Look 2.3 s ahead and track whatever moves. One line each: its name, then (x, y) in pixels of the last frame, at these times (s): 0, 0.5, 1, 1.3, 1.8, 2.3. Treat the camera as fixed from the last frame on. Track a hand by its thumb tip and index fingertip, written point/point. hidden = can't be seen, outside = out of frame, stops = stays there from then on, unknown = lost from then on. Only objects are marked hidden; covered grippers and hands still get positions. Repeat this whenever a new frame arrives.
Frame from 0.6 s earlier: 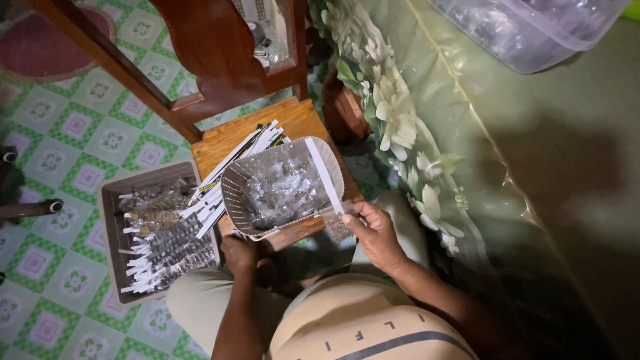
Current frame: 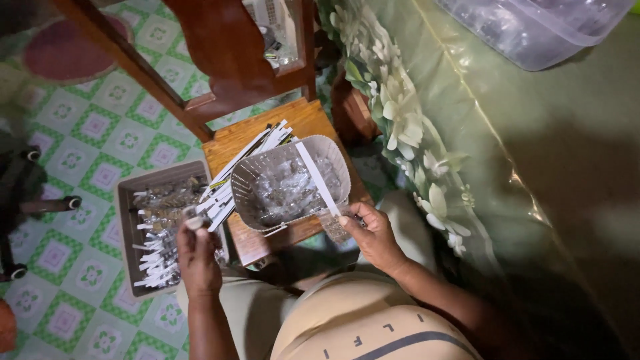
white paper strip with small clear packet: (321, 188) (314, 199) (304, 204) (298, 221) (297, 227) (300, 237)
small stapler: (196, 221) (298, 229) (307, 235) (309, 239) (310, 240) (313, 245)
left hand: (203, 231)/(193, 214) (310, 245)/(299, 219) (319, 246)/(304, 223) (322, 250)/(301, 233) (319, 250)/(307, 231) (321, 250)/(313, 237)
right hand: (343, 219)/(344, 218) (342, 229)/(342, 225) (338, 234)/(337, 233) (335, 235)/(335, 235) (335, 237)/(334, 237) (328, 251)/(331, 228)

